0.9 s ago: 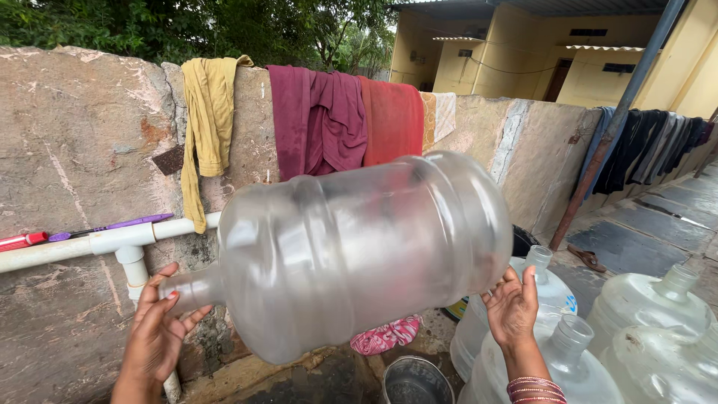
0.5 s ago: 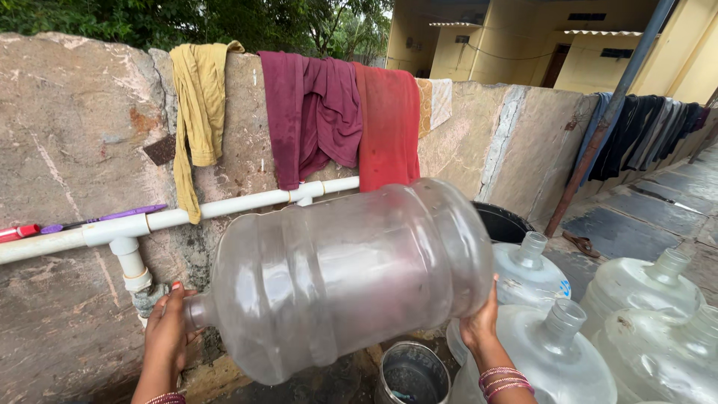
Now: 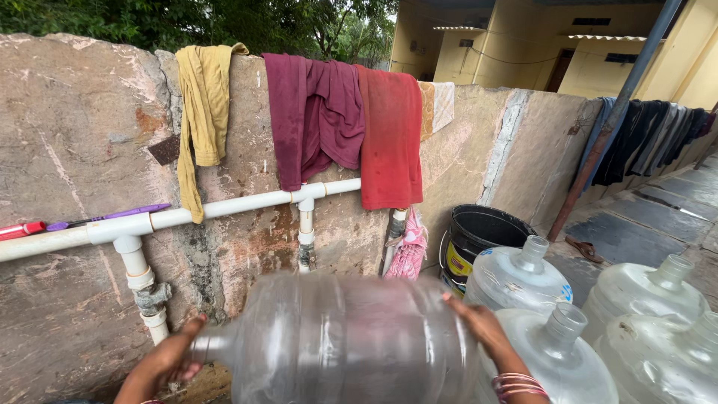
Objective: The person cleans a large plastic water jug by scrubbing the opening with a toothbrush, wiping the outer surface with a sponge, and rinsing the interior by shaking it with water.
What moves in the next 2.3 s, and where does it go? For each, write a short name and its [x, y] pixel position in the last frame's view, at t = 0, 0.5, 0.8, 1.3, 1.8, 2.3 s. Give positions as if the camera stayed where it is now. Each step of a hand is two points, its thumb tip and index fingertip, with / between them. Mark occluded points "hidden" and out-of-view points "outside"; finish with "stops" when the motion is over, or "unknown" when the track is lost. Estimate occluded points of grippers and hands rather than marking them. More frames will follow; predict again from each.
large clear plastic water jug: [346, 342] [373, 267] [346, 308] [351, 256] [353, 294] [351, 277]
left hand: [201, 321]/[206, 346] [167, 280]/[179, 275] [182, 298]/[193, 306] [165, 290]/[161, 267] [194, 293]/[199, 307] [187, 287]/[188, 281]
right hand: [448, 300]/[464, 315] [538, 272]/[504, 257] [488, 280]/[468, 275] [519, 265]/[475, 262] [508, 279]/[485, 268] [486, 283]/[470, 274]

